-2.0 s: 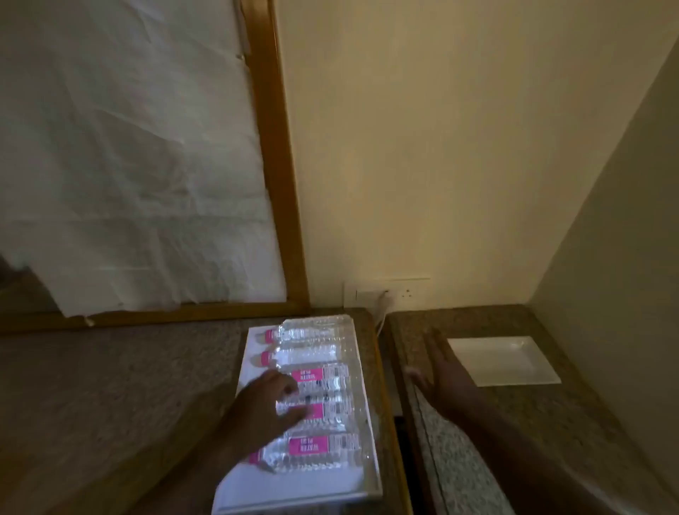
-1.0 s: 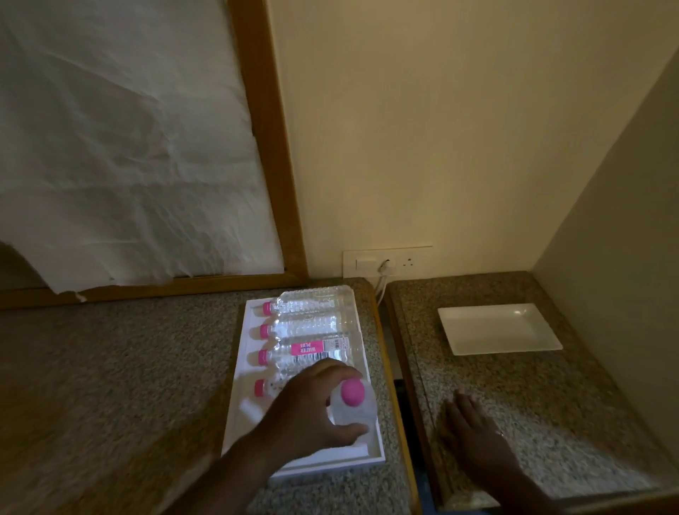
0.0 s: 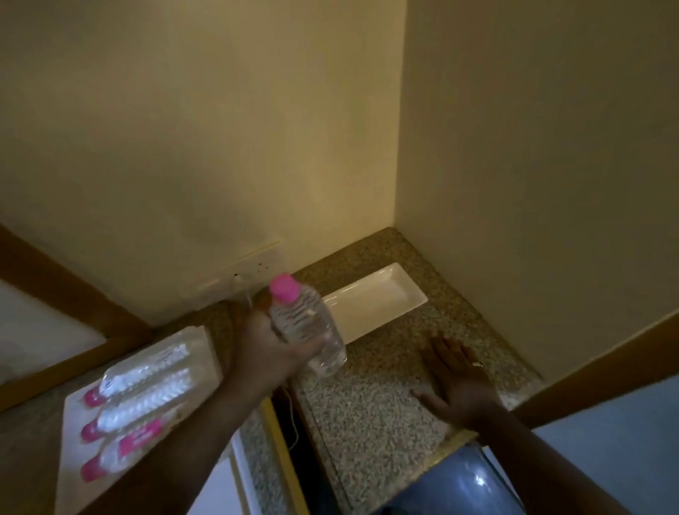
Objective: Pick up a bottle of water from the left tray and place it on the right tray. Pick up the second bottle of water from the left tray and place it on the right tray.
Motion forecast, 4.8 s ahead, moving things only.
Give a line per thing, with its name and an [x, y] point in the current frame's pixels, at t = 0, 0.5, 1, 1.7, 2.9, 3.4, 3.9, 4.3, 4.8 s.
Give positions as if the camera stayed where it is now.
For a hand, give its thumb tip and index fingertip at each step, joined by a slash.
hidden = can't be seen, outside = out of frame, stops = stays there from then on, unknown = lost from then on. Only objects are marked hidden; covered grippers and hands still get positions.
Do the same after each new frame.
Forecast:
clear water bottle with pink cap: [309, 327] [394, 258] [392, 267] stops
clear water bottle with pink cap: [115, 505] [115, 505] [115, 505] [115, 505] outside [135, 504] [157, 482] [202, 416] [357, 284]
left hand: [331, 345]/[311, 313] [412, 273]/[388, 246] [412, 285]/[384, 250] [280, 371]/[223, 321] outside/[139, 504] outside/[141, 453] [198, 491]/[160, 440] [231, 430]/[207, 377] [376, 297]/[360, 267]
right hand: [415, 390]/[423, 346] [420, 378]/[426, 337] [419, 377]/[428, 334] [350, 420]/[356, 371] [313, 440]/[321, 389] [311, 439]/[320, 389] [307, 441]/[317, 392] [362, 417]/[375, 372] [412, 384]/[423, 339]

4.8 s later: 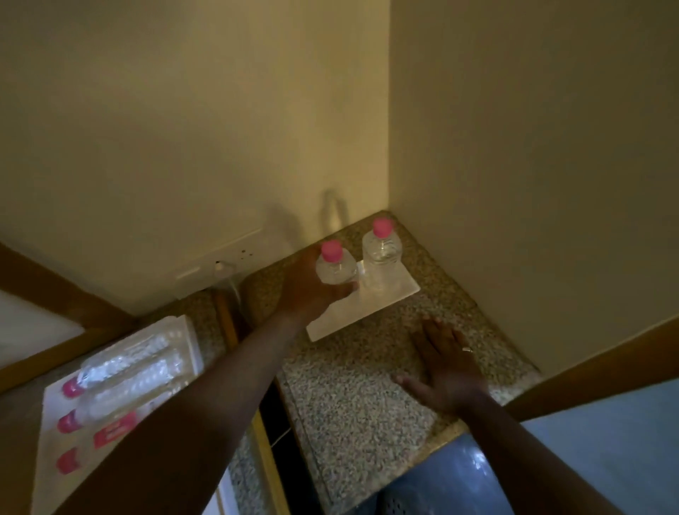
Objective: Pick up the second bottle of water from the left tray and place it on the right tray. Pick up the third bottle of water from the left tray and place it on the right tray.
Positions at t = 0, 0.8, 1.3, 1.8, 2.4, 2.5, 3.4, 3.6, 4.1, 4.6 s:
clear water bottle with pink cap: [109, 435] [109, 435] [109, 435] [122, 434] [141, 513] [141, 509] [118, 486] [134, 467] [231, 324] [315, 283]
left hand: [359, 287]/[340, 254] [358, 303]/[314, 251] [259, 377]/[213, 323] [120, 456]/[105, 409] outside/[115, 486] outside/[109, 494] [158, 498]/[116, 442] [170, 479]/[139, 426] [255, 338]/[228, 299] [333, 297]/[316, 262]
right hand: [399, 377]/[413, 329] [397, 374]/[413, 327] [334, 424]/[347, 367] [288, 456]/[306, 398] [287, 454]/[307, 398] [284, 455]/[306, 399] [286, 448]/[305, 399] [312, 434]/[328, 384] [385, 389]/[400, 341] [385, 386]/[401, 341]

